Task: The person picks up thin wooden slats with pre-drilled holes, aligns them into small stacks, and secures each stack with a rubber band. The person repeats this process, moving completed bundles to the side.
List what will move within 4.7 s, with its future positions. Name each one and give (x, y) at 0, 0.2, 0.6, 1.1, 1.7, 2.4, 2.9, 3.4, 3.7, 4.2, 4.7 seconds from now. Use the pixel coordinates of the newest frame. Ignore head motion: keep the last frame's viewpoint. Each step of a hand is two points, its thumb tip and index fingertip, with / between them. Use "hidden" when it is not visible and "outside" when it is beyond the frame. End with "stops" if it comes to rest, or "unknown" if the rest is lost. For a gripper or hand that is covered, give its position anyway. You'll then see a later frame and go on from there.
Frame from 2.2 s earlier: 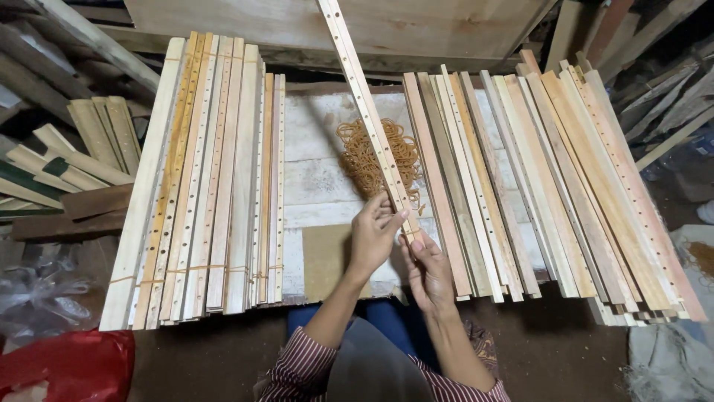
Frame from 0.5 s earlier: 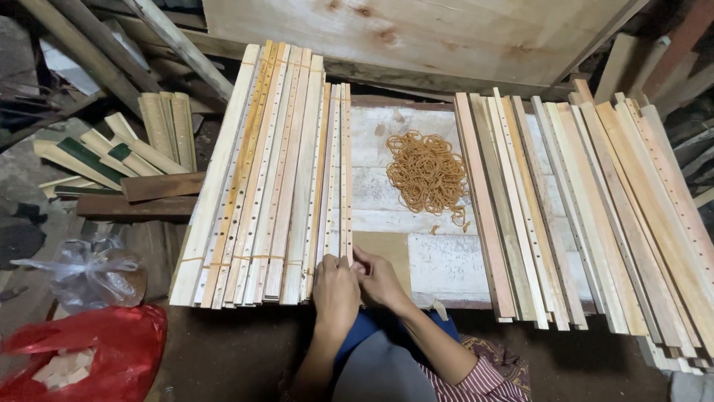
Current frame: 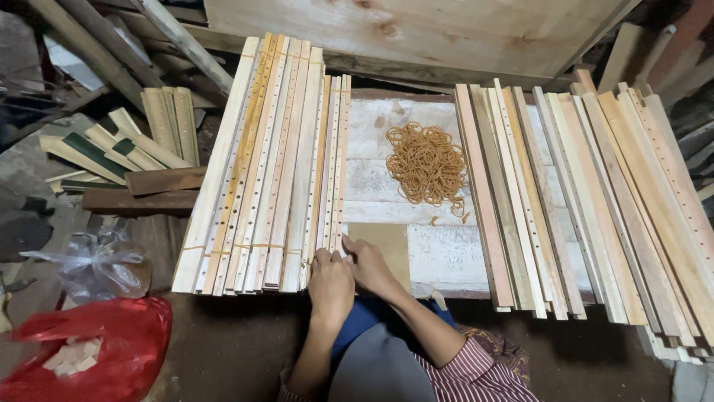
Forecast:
pale drilled wooden slat: (520, 195) (520, 195) (520, 195) (520, 195) (520, 195) (476, 155) (379, 180) stops
orange-tan drilled wooden slat: (530, 193) (530, 193) (530, 193) (530, 193) (530, 193) (530, 193) (530, 193) (530, 193) (530, 193) (535, 186) (419, 159)
left hand: (348, 260)/(338, 261) (349, 260)/(339, 261) (349, 254)/(340, 260) (350, 254)/(340, 263) (529, 280)/(533, 256) (482, 244)/(474, 221) (394, 249)/(383, 232) (425, 241)/(424, 217) (522, 264)/(533, 250) (537, 270)/(542, 246) (420, 234)/(421, 212)
right hand: (346, 258)/(341, 237) (347, 259)/(342, 237) (347, 258)/(347, 227) (403, 264)/(402, 245) (547, 264)/(552, 251) (470, 263)/(479, 238) (389, 267)/(395, 242) (430, 258)/(433, 239) (535, 256)/(548, 243) (543, 258)/(557, 252) (424, 239)/(429, 227)

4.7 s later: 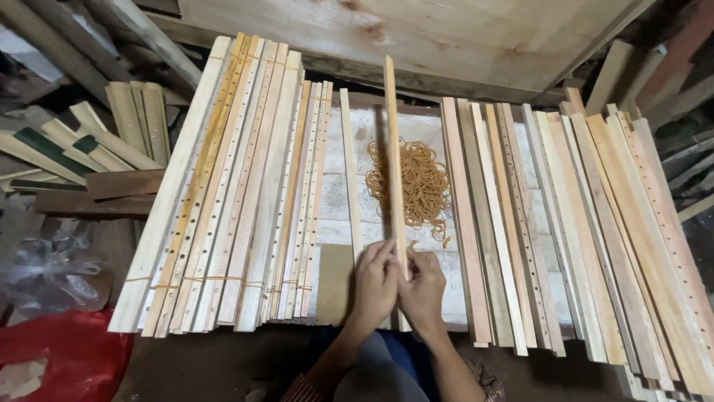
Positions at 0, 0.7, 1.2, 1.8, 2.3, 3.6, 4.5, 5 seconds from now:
pale drilled wooden slat: (351, 201) (353, 201) (357, 213) (457, 234) (241, 236) (235, 239) (233, 238) (240, 239)
orange-tan drilled wooden slat: (395, 179) (353, 199) (358, 211) (453, 246) (237, 247) (234, 249) (231, 249) (238, 251)
rubber band: hidden hidden hidden hidden hidden hidden (449, 224) (434, 234)
left hand: (392, 260)/(395, 235) (357, 254)/(356, 239) (368, 266)/(367, 262) (327, 265)/(350, 228) (255, 259)/(262, 215) (397, 242)/(392, 223) (398, 245)/(391, 226) (402, 251)/(396, 229)
right hand: (397, 263)/(403, 251) (361, 262)/(364, 249) (370, 287)/(369, 257) (561, 236)/(565, 223) (432, 223)/(432, 219) (427, 227)/(430, 226) (447, 221)/(452, 222) (426, 238)/(422, 216)

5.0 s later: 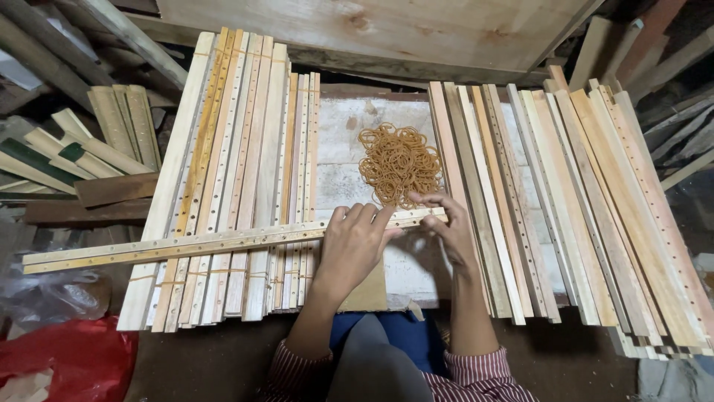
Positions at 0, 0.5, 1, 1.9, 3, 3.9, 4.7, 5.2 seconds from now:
pale drilled wooden slat: (239, 233) (251, 234) (252, 235) (387, 128) (448, 156) (378, 231) (228, 238) (235, 239)
orange-tan drilled wooden slat: (239, 243) (251, 244) (252, 244) (396, 128) (440, 154) (378, 220) (228, 230) (234, 231)
rubber band: (430, 214) (427, 225) (424, 240) (417, 237) hidden hidden (63, 233) (65, 231)
left hand: (400, 232)/(392, 212) (406, 234)/(409, 211) (407, 254)/(415, 232) (427, 218)/(419, 193) (436, 274)/(430, 265) (274, 251)/(289, 219) (384, 249)/(375, 228) (386, 252)/(376, 230)
right hand: (422, 218)/(416, 199) (469, 248)/(460, 244) (429, 245)/(431, 230) (421, 266)/(425, 248) (428, 245)/(426, 231) (576, 216)/(575, 193) (457, 205)/(425, 204) (391, 187)/(393, 182)

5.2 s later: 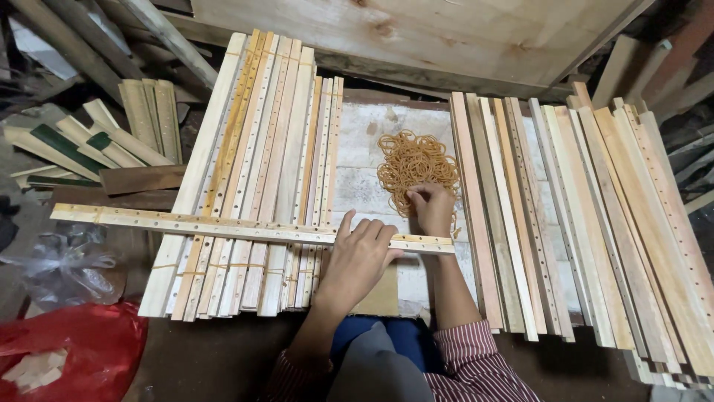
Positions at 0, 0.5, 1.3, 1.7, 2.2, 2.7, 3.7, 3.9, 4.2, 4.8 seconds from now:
pale drilled wooden slat: (254, 233) (255, 232) (267, 245) (246, 248) (355, 125) (441, 149) (435, 162) (430, 165) (386, 178) (343, 191)
orange-tan drilled wooden slat: (254, 226) (255, 223) (267, 236) (247, 239) (363, 119) (450, 150) (444, 162) (436, 165) (392, 178) (348, 191)
rubber band: (97, 214) (99, 220) (97, 250) (57, 249) hidden hidden hidden hidden hidden hidden
rubber band: (408, 195) (451, 223) (434, 242) (451, 246) (454, 243) hidden hidden hidden hidden hidden
left hand: (402, 256)/(393, 233) (406, 249)/(395, 229) (414, 248)/(424, 225) (435, 255)/(444, 236) (436, 244)/(468, 218) (450, 248)/(442, 226) (435, 263)/(430, 243) (426, 268)/(422, 248) (391, 264)/(385, 250) (349, 260)/(339, 250)
right hand: (408, 193)/(409, 188) (461, 220)/(454, 214) (471, 272)/(456, 315) (501, 249)/(472, 224) (465, 261)/(462, 246) (442, 260)/(445, 237) (416, 274)/(408, 274) (416, 289)/(412, 290) (388, 292)/(394, 261) (342, 278)/(353, 243)

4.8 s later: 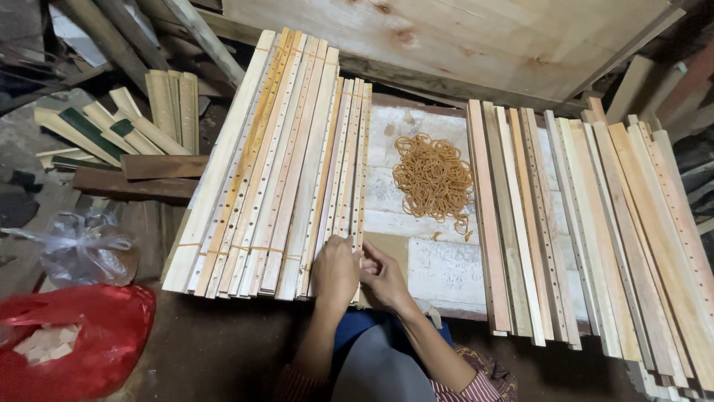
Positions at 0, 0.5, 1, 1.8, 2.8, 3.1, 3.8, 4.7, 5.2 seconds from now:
cream drilled wooden slat: (588, 231) (588, 231) (588, 231) (588, 231) (588, 231) (588, 231) (574, 226) (387, 198) (390, 200)
left hand: (361, 255)/(351, 244) (359, 250)/(349, 244) (407, 251)/(405, 233) (539, 325)/(550, 297) (567, 339)/(575, 311) (584, 345)/(586, 316) (588, 307)/(574, 295) (397, 296)/(392, 287) (395, 299)/(384, 267)
right hand: (352, 273)/(363, 240) (356, 258)/(358, 235) (390, 274)/(389, 261) (553, 308)/(566, 298) (590, 333)/(601, 309) (596, 346)/(602, 307) (607, 313)/(611, 301) (384, 256)/(392, 241) (382, 253)/(404, 235)

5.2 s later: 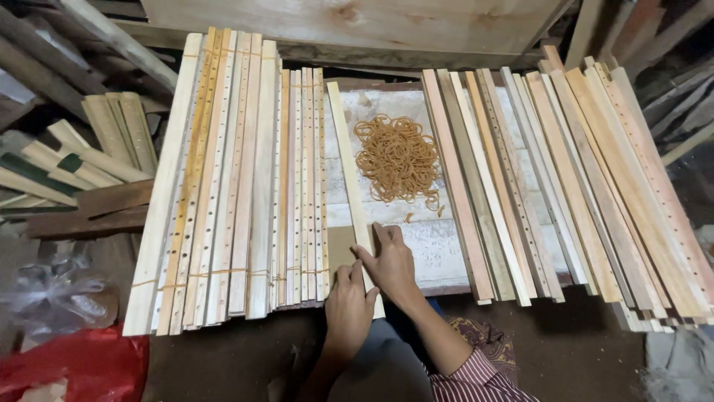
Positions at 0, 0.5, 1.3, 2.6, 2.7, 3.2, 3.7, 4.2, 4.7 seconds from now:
cream drilled wooden slat: (354, 192) (353, 188) (353, 188) (348, 195) (349, 195) (345, 194) (416, 152) (451, 220) (273, 226)
pinkish drilled wooden slat: (569, 182) (569, 182) (554, 184) (354, 192) (355, 192) (355, 191) (426, 154) (452, 228) (275, 236)
left hand: (376, 290)/(360, 261) (558, 311)/(556, 296) (589, 278)/(567, 264) (372, 297)/(365, 278) (373, 299)/(364, 282) (377, 298)/(361, 292) (386, 294)/(374, 261) (290, 284)/(320, 235) (273, 246)/(280, 202)
right hand: (355, 247)/(374, 225) (577, 278)/(589, 274) (566, 293)/(574, 292) (354, 236)/(362, 223) (353, 236)/(362, 221) (353, 233)/(361, 230) (389, 219)/(391, 209) (532, 203)/(525, 192) (405, 204)/(402, 193)

